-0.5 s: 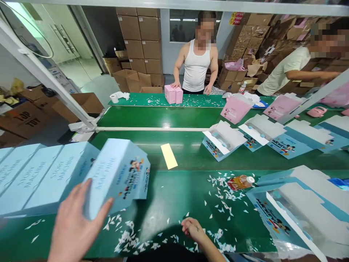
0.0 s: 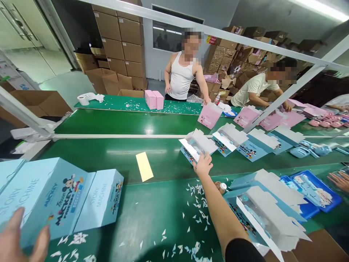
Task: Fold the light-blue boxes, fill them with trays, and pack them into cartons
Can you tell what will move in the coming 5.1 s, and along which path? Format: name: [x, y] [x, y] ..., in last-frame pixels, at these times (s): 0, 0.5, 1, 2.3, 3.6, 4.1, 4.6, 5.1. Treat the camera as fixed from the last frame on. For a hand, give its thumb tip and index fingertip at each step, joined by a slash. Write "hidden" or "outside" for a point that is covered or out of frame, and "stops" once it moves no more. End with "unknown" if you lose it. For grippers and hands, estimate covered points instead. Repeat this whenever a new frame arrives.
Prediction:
light-blue Story Machine box: [197, 147] [188, 162] outside [144, 249] outside outside outside outside
right hand: [196, 162]/[201, 154] [197, 173]/[192, 170] outside/[173, 260] [172, 229]/[184, 216] outside [162, 231]/[153, 225] outside outside

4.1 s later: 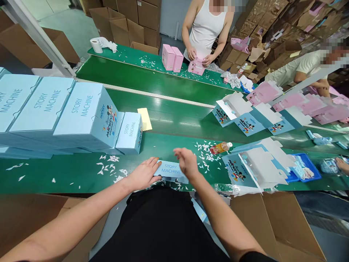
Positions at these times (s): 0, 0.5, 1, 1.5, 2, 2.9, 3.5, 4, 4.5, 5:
light-blue Story Machine box: [170, 171] [169, 172] [170, 172] [171, 171] [170, 172] [170, 155] stops
left hand: [161, 177]/[162, 163] [158, 178]/[168, 169] [157, 179]/[168, 173] [157, 178]/[168, 172] [155, 178]/[166, 173] [162, 171]/[164, 159] stops
right hand: [179, 153]/[172, 150] [184, 183]/[176, 176] [184, 183]/[177, 175] [184, 183]/[177, 175] [181, 184]/[176, 177] [181, 152]/[176, 161] [179, 153]/[177, 165] [175, 153]/[174, 163] [164, 166]/[162, 177] [165, 167]/[163, 179]

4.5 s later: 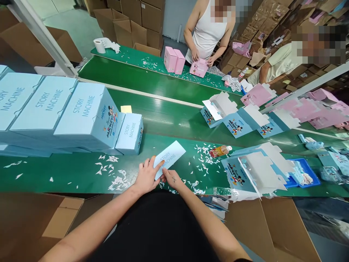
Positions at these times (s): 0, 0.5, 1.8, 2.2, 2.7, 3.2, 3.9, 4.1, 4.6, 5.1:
light-blue Story Machine box: [169, 158] [169, 158] [142, 123] [119, 111] [116, 113] stops
light-blue Story Machine box: [218, 109] [218, 109] [218, 109] [218, 109] [213, 96] [203, 103] [178, 168] [178, 168] [177, 167] [176, 164]
left hand: [159, 175]/[164, 161] [160, 174]/[163, 161] [143, 145]/[135, 131] [129, 128]/[111, 114] unknown
right hand: [164, 168]/[162, 179] [164, 169]/[162, 181] [172, 181]/[173, 188] [170, 176]/[169, 181] [204, 118]/[207, 108] [205, 118]/[201, 117] [193, 188]/[198, 172] [187, 189]/[188, 168] [182, 175]/[181, 173] [186, 165]/[190, 156]

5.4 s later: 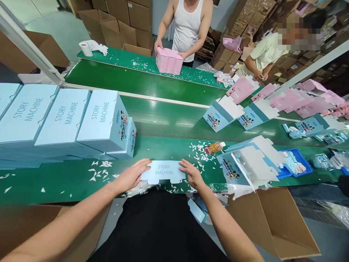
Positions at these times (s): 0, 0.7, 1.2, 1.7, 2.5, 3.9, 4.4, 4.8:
light-blue Story Machine box: [164, 172] [158, 172] [161, 173] [155, 170] [157, 170] [141, 177] [136, 184] [143, 179]
left hand: [142, 175]/[151, 170] [155, 176]/[158, 163] [154, 176]/[157, 164] [152, 176]/[160, 166] [148, 179]/[159, 172] [149, 180]/[159, 164] [150, 182]/[159, 176] [149, 182]/[159, 176]
right hand: [186, 170]/[179, 170] [174, 176]/[170, 174] [155, 171]/[155, 172] [175, 171]/[173, 160] [179, 178]/[171, 174] [169, 181]/[163, 167] [177, 182]/[170, 176] [179, 181]/[170, 176]

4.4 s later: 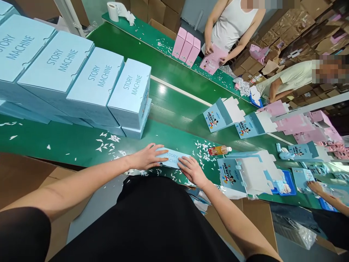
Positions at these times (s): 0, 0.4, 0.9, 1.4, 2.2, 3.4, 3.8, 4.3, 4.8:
light-blue Story Machine box: [172, 159] [173, 159] [173, 157] [170, 148] [169, 146] [169, 146] [169, 146] [169, 146] [167, 141]
left hand: [159, 165]/[169, 161] [157, 164]/[168, 161] [157, 162]/[169, 157] [159, 163]/[163, 149] [159, 161]/[164, 148] [160, 161]/[163, 147] [162, 161]/[164, 148] [162, 161]/[163, 147] [158, 153]/[162, 144]
right hand: [183, 171]/[177, 164] [184, 170]/[177, 164] [187, 164]/[189, 154] [179, 145]/[175, 155] [172, 152]/[169, 163] [159, 159]/[164, 167] [163, 160]/[162, 167] [160, 162]/[162, 168] unknown

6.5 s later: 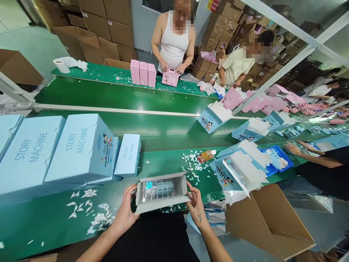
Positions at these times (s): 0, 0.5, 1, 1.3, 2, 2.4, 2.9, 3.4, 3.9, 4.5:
light-blue Story Machine box: [162, 192] [162, 192] [163, 190] [162, 191] [164, 201] [167, 201] [168, 202] [164, 200] stops
left hand: [142, 204]/[138, 185] [145, 207]/[150, 200] [148, 192]/[146, 191] [149, 190]/[135, 177] [153, 209]/[153, 190] [154, 205]/[157, 190] [153, 205]/[158, 190] [151, 206]/[160, 194] [149, 207]/[159, 194] [147, 207]/[167, 199]
right hand: [186, 199]/[185, 188] [179, 202]/[176, 195] [178, 186]/[178, 186] [175, 184]/[184, 172] [177, 202]/[175, 192] [162, 205]/[158, 202] [184, 175]/[179, 164] [180, 200]/[173, 195] [180, 203]/[171, 195] [183, 195]/[170, 190]

